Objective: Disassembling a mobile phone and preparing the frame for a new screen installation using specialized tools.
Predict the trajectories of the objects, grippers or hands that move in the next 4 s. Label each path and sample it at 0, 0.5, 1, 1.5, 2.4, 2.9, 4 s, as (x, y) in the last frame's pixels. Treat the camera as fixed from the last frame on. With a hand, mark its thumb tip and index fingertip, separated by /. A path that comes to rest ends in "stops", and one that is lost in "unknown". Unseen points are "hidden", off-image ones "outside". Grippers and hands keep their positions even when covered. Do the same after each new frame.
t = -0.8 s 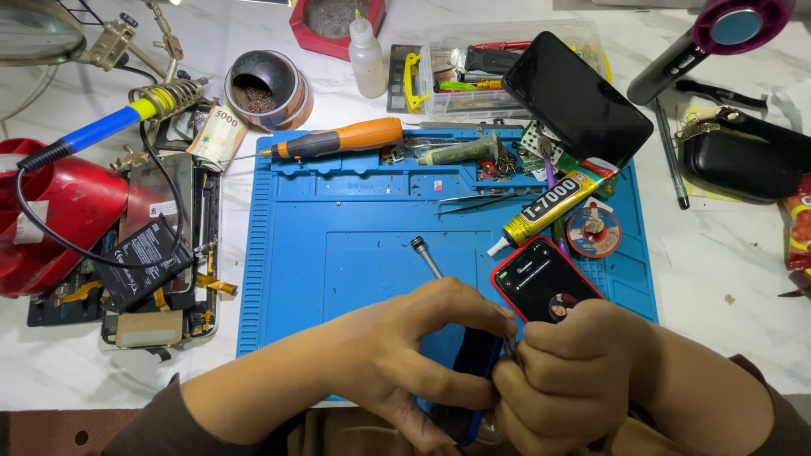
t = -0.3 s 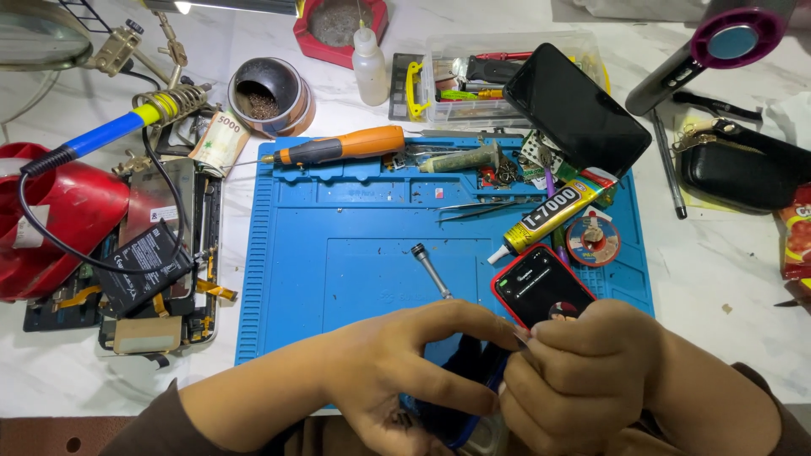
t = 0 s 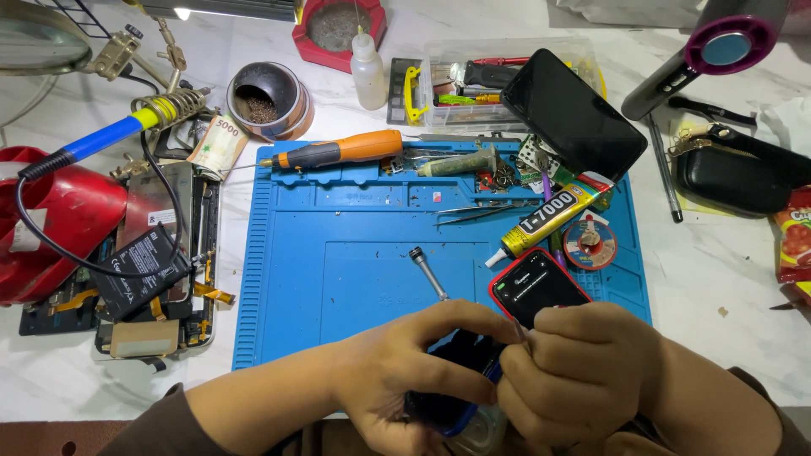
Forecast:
blue smartphone: (454, 383) (407, 287) (397, 253) (414, 254) (419, 273) (436, 277) (440, 264)
clear phone case with white hearts: (482, 428) (471, 314) (467, 269) (446, 238) stops
flat metal pry tool: hidden (544, 235) (536, 218) (551, 208) (624, 325) (574, 324) (561, 304)
left hand: (423, 444)/(493, 397) (429, 302)/(401, 206) (436, 266)/(367, 162) (454, 296)/(361, 211) (414, 263)/(368, 210) (427, 274)/(379, 235) (420, 253)/(400, 242)
right hand: (520, 396)/(505, 379) (519, 278)/(500, 265) (519, 218)/(511, 212) (515, 205)/(524, 194) (598, 355)/(556, 287) (502, 314)/(508, 303) (494, 286)/(501, 279)

